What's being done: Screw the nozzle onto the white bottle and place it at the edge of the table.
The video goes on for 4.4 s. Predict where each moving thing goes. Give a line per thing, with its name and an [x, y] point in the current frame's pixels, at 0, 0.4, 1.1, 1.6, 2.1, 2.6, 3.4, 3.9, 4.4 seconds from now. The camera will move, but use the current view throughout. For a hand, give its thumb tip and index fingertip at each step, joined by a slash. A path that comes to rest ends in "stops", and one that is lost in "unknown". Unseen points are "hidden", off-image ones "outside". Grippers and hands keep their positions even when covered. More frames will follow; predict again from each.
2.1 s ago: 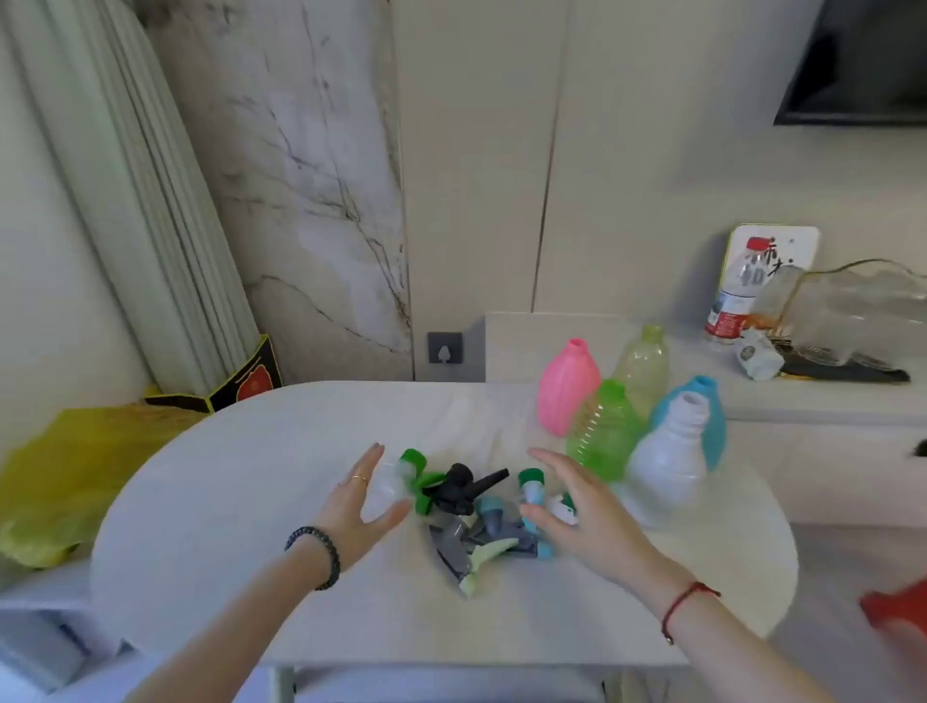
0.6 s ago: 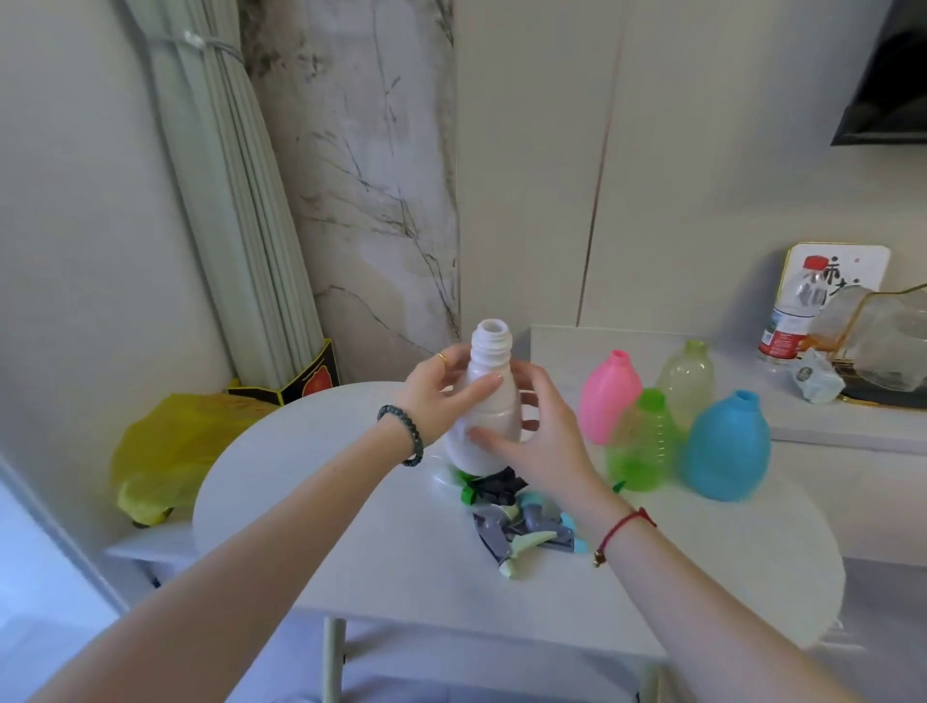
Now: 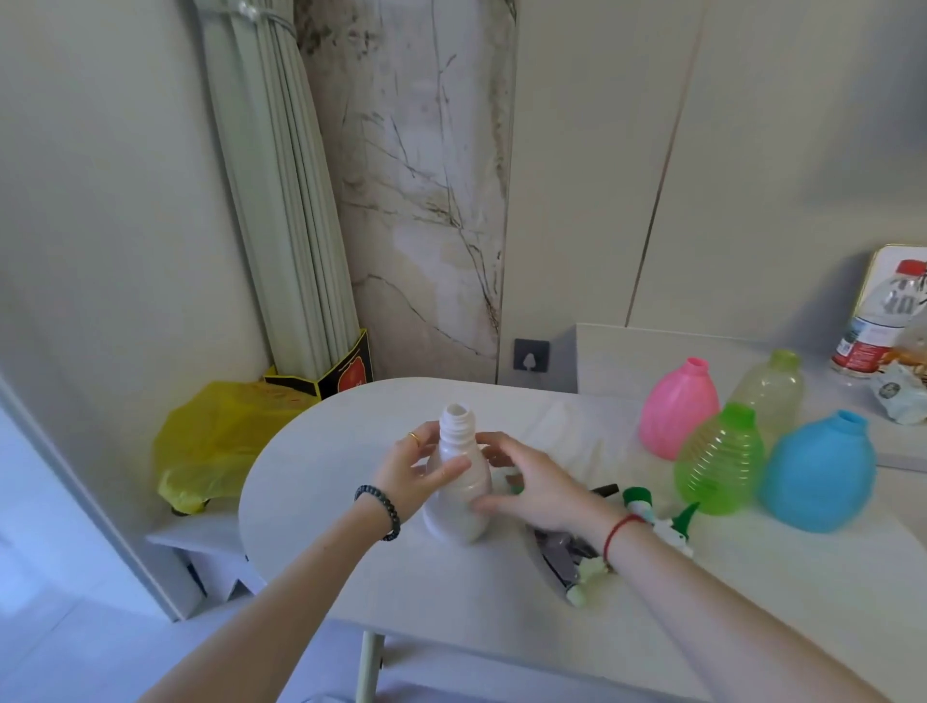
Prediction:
translucent nozzle with light green trigger: [518, 487] [518, 484] [521, 196] [455, 386] [451, 382] [455, 377] [463, 378] stops
right hand: [467, 501]/[464, 441] [523, 469]/[495, 468] [510, 229]/[504, 227] [445, 410]/[447, 392] [426, 413]/[469, 377] [441, 421]/[467, 333] [451, 418]/[500, 337] [449, 419]/[499, 351] [447, 427]/[487, 361]

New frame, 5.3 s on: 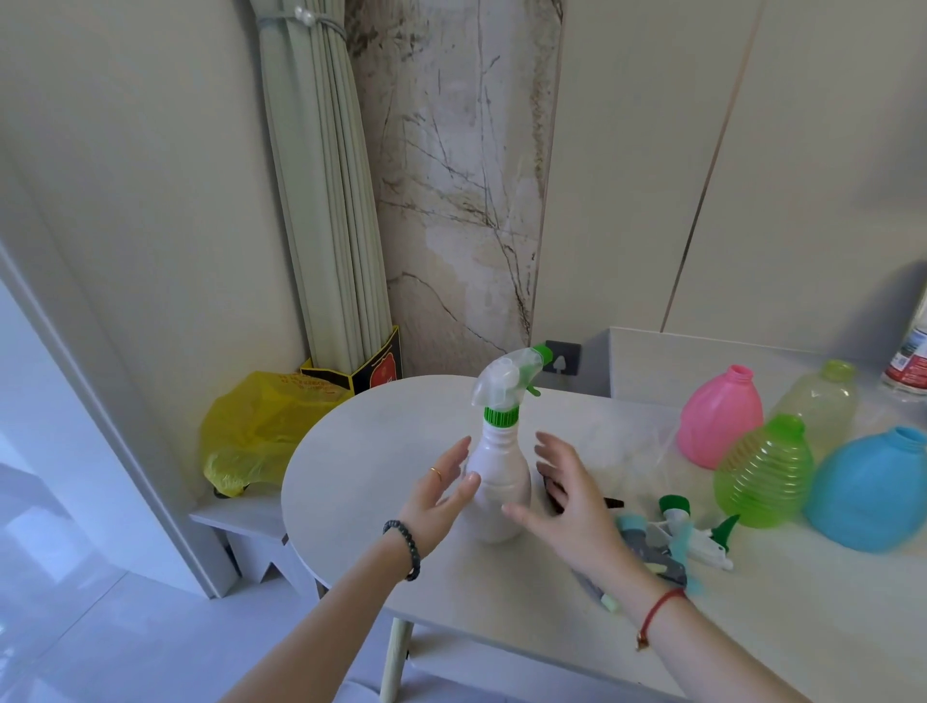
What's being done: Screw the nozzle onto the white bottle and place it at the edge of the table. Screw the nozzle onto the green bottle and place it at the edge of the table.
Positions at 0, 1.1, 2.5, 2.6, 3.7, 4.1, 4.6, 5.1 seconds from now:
white bottle: [495, 484] [423, 352] stops
green ribbed bottle: [763, 473] hidden [780, 413] [736, 397] [512, 491] stops
translucent nozzle with light green trigger: [507, 381] [421, 283] stops
white nozzle with dark green trigger: [700, 535] [700, 535] [700, 535] [700, 535] [700, 535] [708, 549] [738, 490] [641, 288]
left hand: [479, 475]/[469, 438] [418, 353]/[402, 334] [766, 397]/[769, 362] [723, 392]/[723, 344] [514, 483]/[501, 436] [514, 483]/[500, 435] [515, 482]/[500, 435] [523, 481]/[507, 434]
right hand: [497, 506]/[529, 433] [415, 373]/[440, 329] [736, 439]/[786, 381] [695, 420]/[739, 362] [712, 512]/[671, 489] [726, 526]/[670, 514] [738, 469]/[697, 453] [605, 288]/[590, 290]

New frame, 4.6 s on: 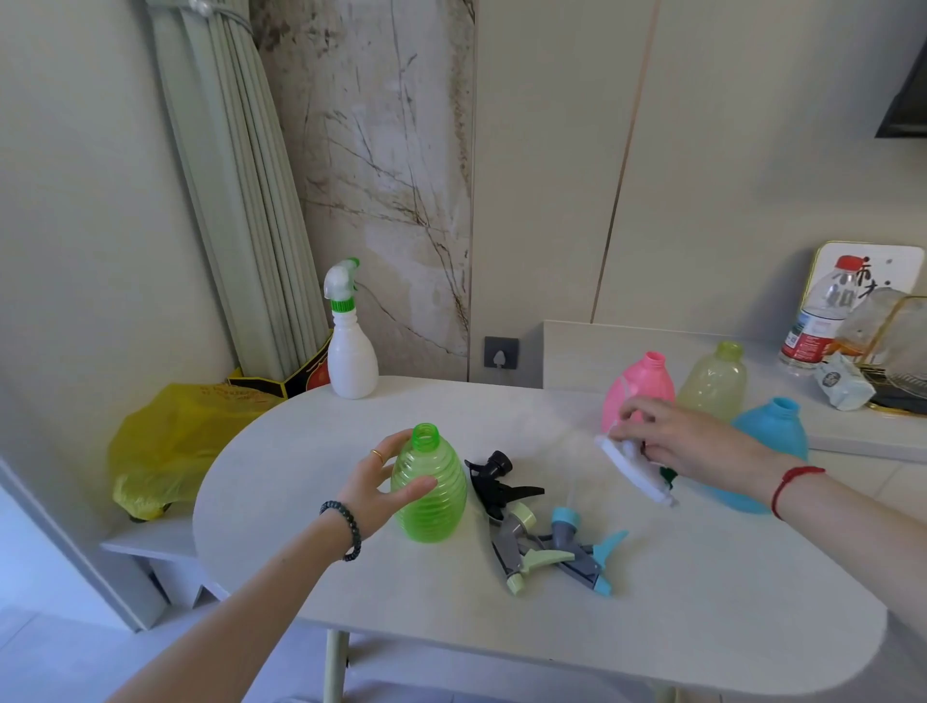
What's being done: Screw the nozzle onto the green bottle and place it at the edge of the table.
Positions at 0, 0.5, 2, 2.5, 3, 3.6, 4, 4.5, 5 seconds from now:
white nozzle with dark green trigger: [639, 467] [522, 278] [406, 417] [420, 397] [423, 399] [440, 395] [445, 399] stops
left hand: [433, 477]/[419, 431] [441, 475]/[425, 430] [444, 478]/[422, 429] [442, 475]/[426, 431] [443, 477]/[425, 433] [456, 402]/[447, 381] [443, 409]/[444, 387] stops
right hand: [642, 447]/[607, 434] [495, 281]/[483, 283] [400, 430]/[423, 423] [405, 438]/[441, 427] [413, 436]/[424, 420] [405, 431]/[436, 422] [410, 443]/[427, 420] [405, 446]/[429, 425] [420, 439]/[428, 425]

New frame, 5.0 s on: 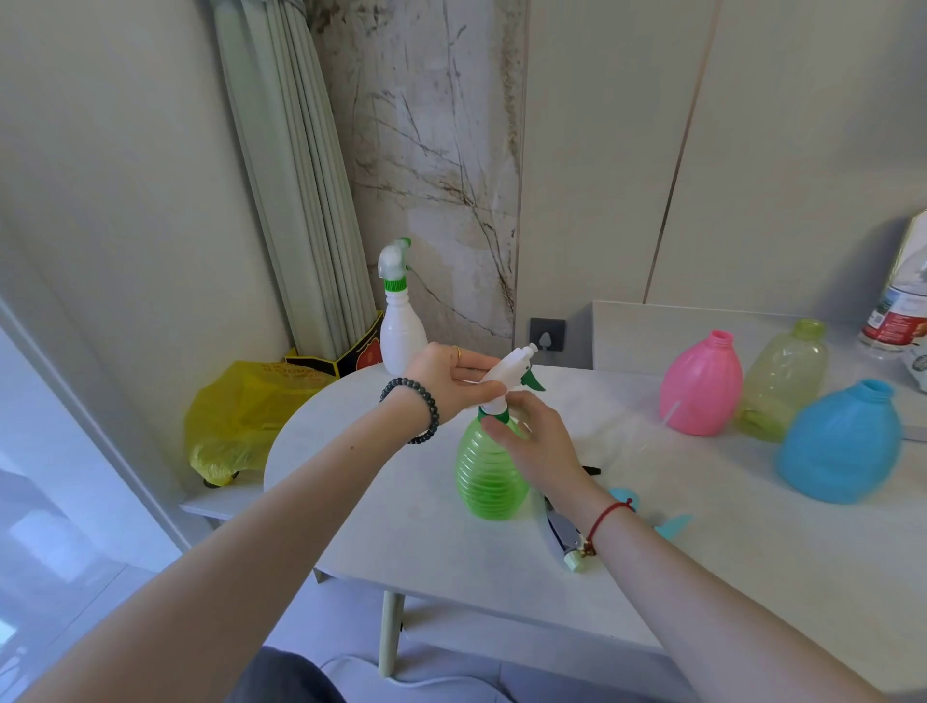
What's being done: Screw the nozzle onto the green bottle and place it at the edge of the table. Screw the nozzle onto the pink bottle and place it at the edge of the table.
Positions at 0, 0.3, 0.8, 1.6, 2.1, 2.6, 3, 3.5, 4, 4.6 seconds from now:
green ribbed bottle: [492, 468] [495, 470] [496, 468] [495, 467] [436, 431] [364, 381] stops
pink bottle: [701, 384] [701, 384] [701, 384] [701, 384] [701, 384] [701, 384] [701, 384] [701, 384] [713, 376] [573, 350]
white nozzle with dark green trigger: [508, 377] [511, 377] [506, 381] [501, 381] [420, 347] [355, 311] stops
left hand: [505, 385]/[503, 362] [509, 385]/[505, 362] [477, 419]/[461, 374] [506, 487]/[479, 423] [446, 444]/[416, 395] [372, 387]/[348, 351] [362, 392]/[324, 371] [564, 361]/[567, 353] [698, 341]/[691, 339] [582, 357]/[563, 300]
right hand: [478, 415]/[486, 402] [478, 417]/[488, 403] [482, 419]/[481, 401] [477, 421]/[482, 401] [465, 461]/[480, 399] [356, 412]/[384, 356] [388, 407]/[414, 353] [666, 363]/[699, 324] [693, 368]/[721, 344] [566, 360]/[599, 313]

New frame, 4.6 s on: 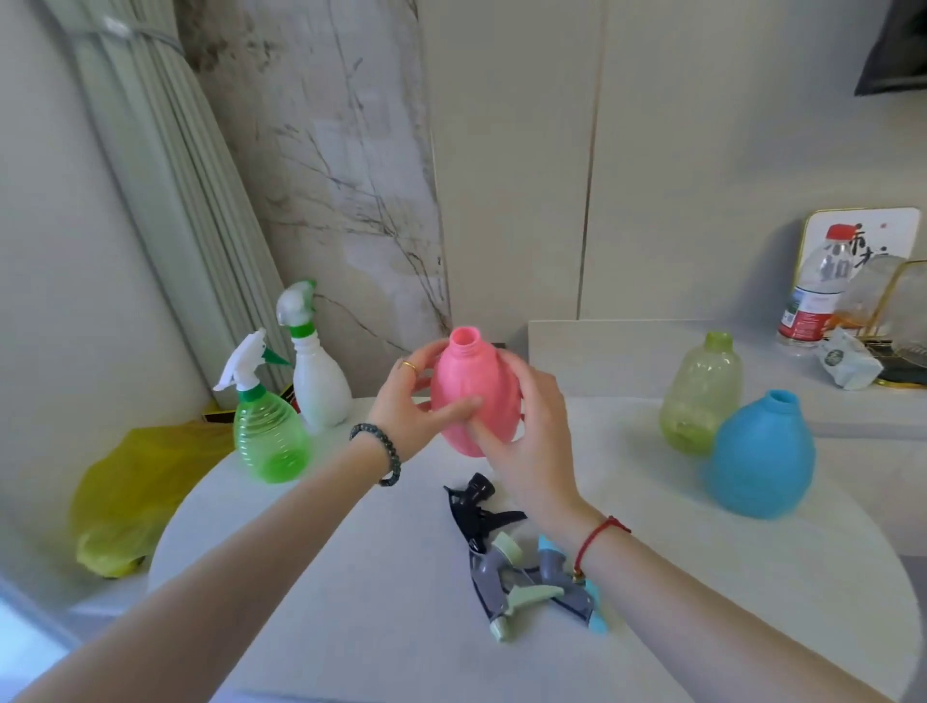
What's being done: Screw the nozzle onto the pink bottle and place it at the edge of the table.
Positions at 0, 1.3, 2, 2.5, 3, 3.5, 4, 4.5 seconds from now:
pink bottle: [475, 393] [390, 499] [387, 506] [394, 503] [389, 503] [400, 500] stops
black spray nozzle: [477, 512] [399, 256] [379, 433] [367, 428] [364, 416] [376, 423] [370, 407] [364, 408]
left hand: [484, 400]/[459, 340] [398, 491]/[373, 444] [398, 492]/[373, 446] [401, 490]/[379, 446] [401, 490]/[374, 445] [406, 488]/[383, 444] stops
right hand: [462, 408]/[495, 351] [386, 278]/[375, 277] [374, 441]/[367, 428] [369, 446]/[363, 430] [365, 451]/[371, 417] [392, 443]/[372, 425] [379, 442]/[389, 415] [381, 444]/[381, 416]

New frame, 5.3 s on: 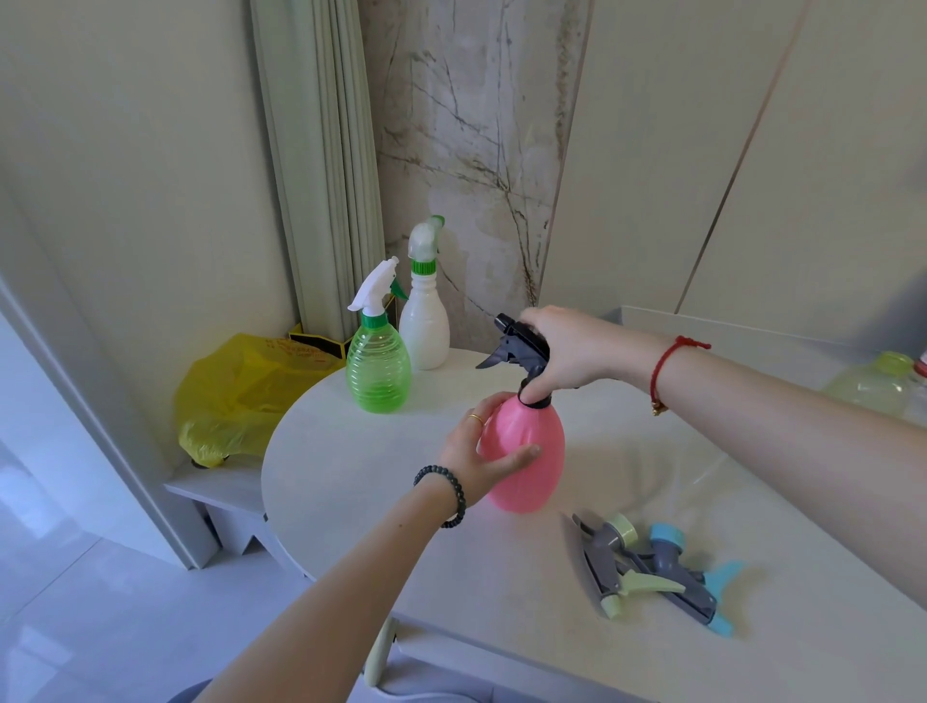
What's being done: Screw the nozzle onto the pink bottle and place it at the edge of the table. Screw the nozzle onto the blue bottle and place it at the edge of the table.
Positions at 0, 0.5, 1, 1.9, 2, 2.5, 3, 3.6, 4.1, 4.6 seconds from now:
pink bottle: [521, 455] [525, 457] [526, 457] [531, 457] [532, 456] [373, 401] [337, 412] stops
blue bottle: [911, 492] [911, 492] [911, 492] [911, 492] [911, 492] [911, 492] [911, 492] [911, 492] outside [807, 409]
black spray nozzle: [520, 352] [539, 359] [535, 375] [551, 363] [551, 363] [375, 305] [330, 321] [342, 321] stops
left hand: [538, 446]/[513, 390] [542, 446]/[520, 393] [542, 446]/[522, 395] [520, 430]/[514, 395] [497, 416]/[499, 387] [343, 379]/[345, 350] [295, 407]/[288, 380] [725, 445]/[718, 406] [922, 481]/[877, 447] [817, 419]/[792, 351]
right hand: [515, 399]/[534, 357] [503, 340]/[532, 319] [514, 399]/[534, 375] [583, 394]/[623, 344] [552, 452]/[592, 397] [355, 425]/[400, 353] [336, 443]/[377, 368] [789, 455]/[854, 380] [873, 502]/outside [773, 441]/[832, 361]

